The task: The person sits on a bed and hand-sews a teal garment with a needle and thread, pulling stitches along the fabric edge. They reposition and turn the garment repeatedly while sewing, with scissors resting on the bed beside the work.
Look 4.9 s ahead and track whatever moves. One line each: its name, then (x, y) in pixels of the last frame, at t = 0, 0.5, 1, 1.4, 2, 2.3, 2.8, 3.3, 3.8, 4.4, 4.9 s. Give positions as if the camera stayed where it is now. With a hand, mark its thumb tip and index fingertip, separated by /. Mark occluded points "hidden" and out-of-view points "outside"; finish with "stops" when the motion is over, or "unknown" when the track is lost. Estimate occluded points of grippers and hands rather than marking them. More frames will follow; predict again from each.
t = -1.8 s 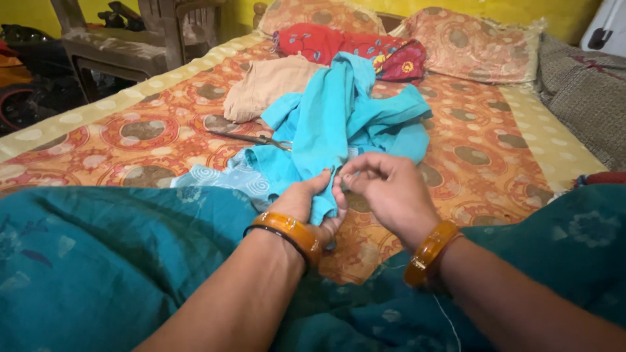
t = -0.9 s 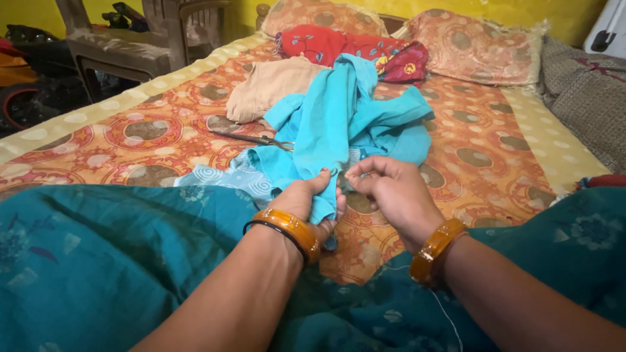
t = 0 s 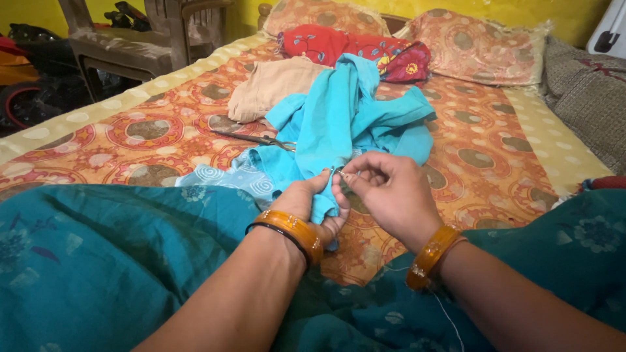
needle with white thread: (340, 173) (341, 167) (341, 167) (343, 167) (340, 160) (342, 147) (343, 142) (348, 158) (341, 160) (431, 90) (597, 76)
left hand: (329, 169)/(335, 171) (326, 167)/(333, 169) (327, 166)/(335, 170) (333, 163)/(337, 169) (331, 156)/(334, 165) (328, 143)/(332, 149) (333, 145)/(336, 151) (339, 156)/(342, 166) (338, 165)/(339, 169) (339, 192)/(317, 201) (342, 197)/(322, 207)
right hand: (348, 179)/(345, 174) (351, 173)/(349, 166) (355, 170)/(348, 165) (351, 171)/(346, 169) (349, 164)/(341, 164) (348, 154)/(343, 155) (351, 141)/(352, 140) (377, 122)/(375, 126) (346, 164)/(349, 163) (438, 94)/(432, 94) outside

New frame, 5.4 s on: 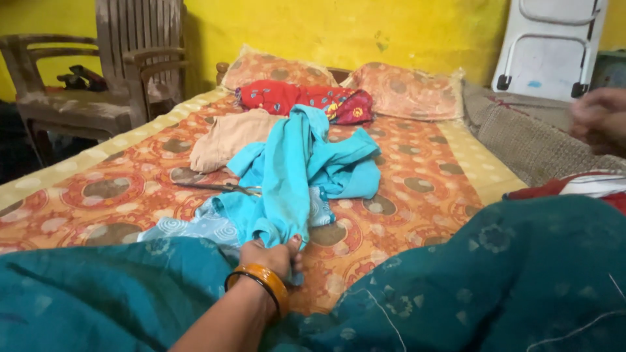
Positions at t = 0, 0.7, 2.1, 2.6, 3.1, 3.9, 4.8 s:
needle with white thread: (577, 106) (309, 225) (309, 235) (306, 239) (310, 234) (317, 226) (457, 114)
left hand: (298, 239)/(282, 248) (293, 231)/(290, 243) (306, 242)/(280, 246) (308, 241)/(268, 242) (306, 234)/(309, 240) (306, 232)/(311, 230) (303, 230)/(308, 233)
right hand: (552, 129)/(546, 125) (317, 225)/(316, 227) (324, 227)/(317, 230) (309, 241)/(316, 237) (323, 202)/(320, 220) (324, 229)/(320, 235) (470, 108)/(468, 112)

